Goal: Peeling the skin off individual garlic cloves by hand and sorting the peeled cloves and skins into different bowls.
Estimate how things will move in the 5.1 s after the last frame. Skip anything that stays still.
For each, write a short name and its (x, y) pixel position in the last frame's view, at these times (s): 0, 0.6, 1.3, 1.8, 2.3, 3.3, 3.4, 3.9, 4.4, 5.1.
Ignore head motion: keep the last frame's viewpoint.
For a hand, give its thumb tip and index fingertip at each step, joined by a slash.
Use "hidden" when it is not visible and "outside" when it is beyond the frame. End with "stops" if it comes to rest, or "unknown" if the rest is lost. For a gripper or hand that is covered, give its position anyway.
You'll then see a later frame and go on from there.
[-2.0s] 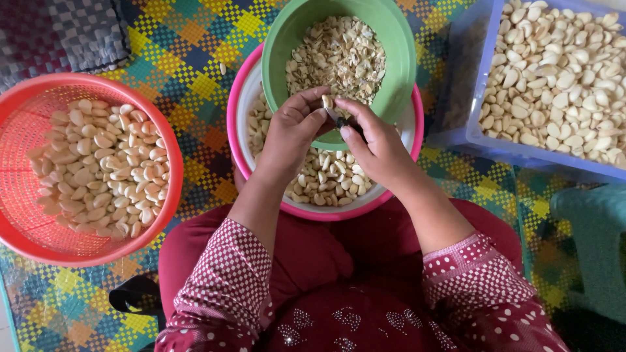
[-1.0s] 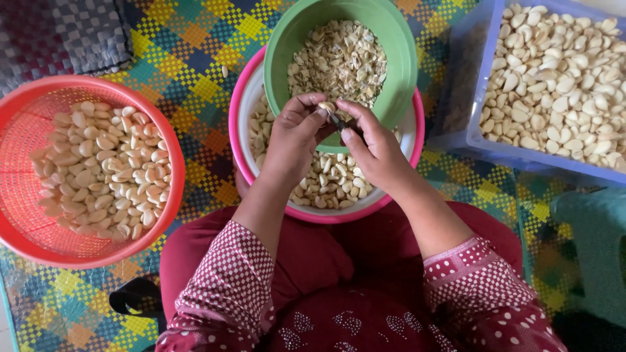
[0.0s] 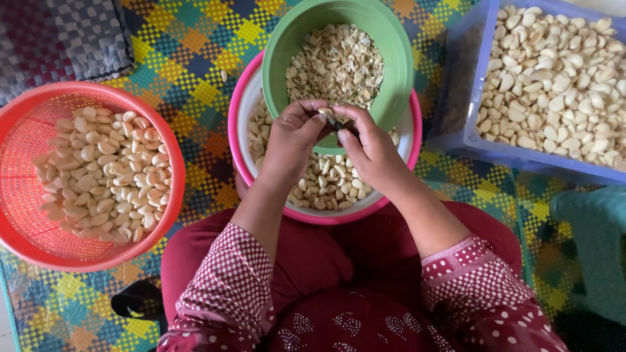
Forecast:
small knife with black and red handle: (337, 125) (334, 123) (349, 113) (338, 127) (339, 123) stops
right hand: (341, 129)/(332, 104) (340, 131)/(330, 108) (351, 119)/(346, 97) (340, 129)/(329, 100) (342, 127)/(333, 96) (342, 128)/(335, 104) (342, 129)/(335, 104) (342, 127)/(334, 104) (351, 121)/(338, 108) (348, 127)/(336, 106)

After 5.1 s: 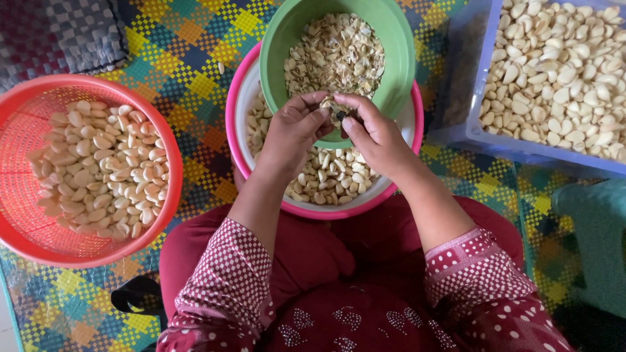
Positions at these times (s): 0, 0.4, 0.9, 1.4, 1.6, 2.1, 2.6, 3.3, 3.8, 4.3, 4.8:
small knife with black and red handle: (341, 115) (340, 118) (339, 119) (340, 119) (340, 120) (338, 120) (347, 124) (344, 119) (341, 122) (340, 124) (353, 105)
garlic clove: (327, 103) (325, 103) (328, 108) (327, 108) (324, 106) (325, 106) (325, 107) (321, 106) (323, 106) (327, 114) (313, 113)
left hand: (326, 110)/(326, 96) (321, 109)/(325, 100) (326, 115)/(330, 109) (325, 115)/(330, 105) (323, 110)/(328, 101) (324, 113)/(325, 103) (325, 113)/(327, 102) (322, 111)/(324, 95) (316, 106)/(326, 99) (323, 113)/(333, 110) (325, 117)/(332, 102)
right hand: (348, 121)/(336, 99) (343, 124)/(332, 99) (346, 127)/(339, 107) (348, 120)/(338, 105) (345, 124)/(336, 106) (342, 125)/(334, 105) (352, 114)/(342, 100) (347, 122)/(340, 93) (344, 126)/(336, 95) (345, 125)/(336, 94) (355, 109)/(350, 76)

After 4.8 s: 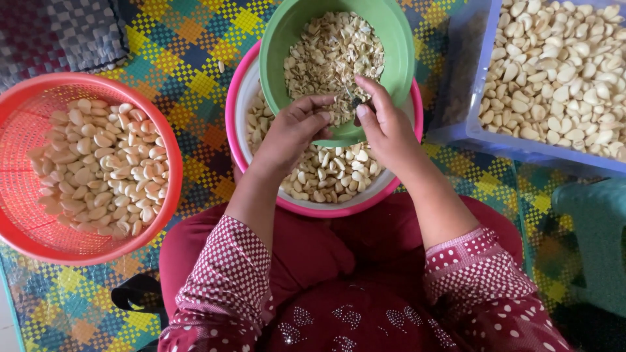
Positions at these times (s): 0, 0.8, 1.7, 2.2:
small knife with black and red handle: (356, 103) (351, 90) (442, 111) (392, 124)
garlic clove: (316, 111) (294, 110) hidden hidden
left hand: (328, 116)/(334, 100) (290, 112)/(301, 95) (267, 159)/(271, 154) (278, 140)/(278, 139)
right hand: (358, 107)/(353, 74) (356, 92)/(357, 61) (415, 120)/(414, 81) (380, 133)/(384, 106)

